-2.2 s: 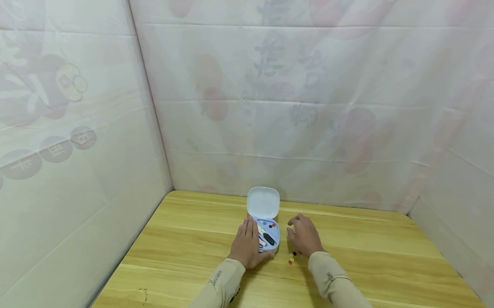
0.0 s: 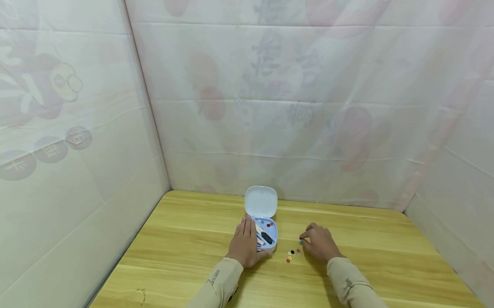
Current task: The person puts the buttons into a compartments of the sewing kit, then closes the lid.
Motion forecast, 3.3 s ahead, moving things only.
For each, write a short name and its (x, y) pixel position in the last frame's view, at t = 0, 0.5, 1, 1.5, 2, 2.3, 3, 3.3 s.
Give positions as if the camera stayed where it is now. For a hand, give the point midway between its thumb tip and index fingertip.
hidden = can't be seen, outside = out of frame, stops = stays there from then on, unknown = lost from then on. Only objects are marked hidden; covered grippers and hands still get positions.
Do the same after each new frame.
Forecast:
maroon button: (302, 239) (309, 237) (310, 237) (310, 237) (310, 236) (300, 232) (278, 225) (273, 224)
right hand: (309, 243) (315, 242) (317, 241) (317, 240) (318, 239) (308, 234) (286, 228) (281, 229)

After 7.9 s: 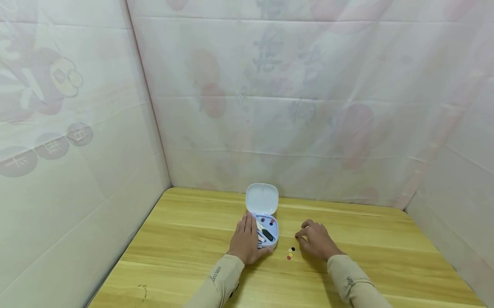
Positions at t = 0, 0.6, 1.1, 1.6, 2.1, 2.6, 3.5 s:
pink button: (297, 238) (304, 236) (307, 237) (310, 236) (310, 235) (311, 235) (292, 226)
right hand: (305, 241) (311, 240) (315, 241) (318, 240) (318, 239) (319, 239) (299, 229)

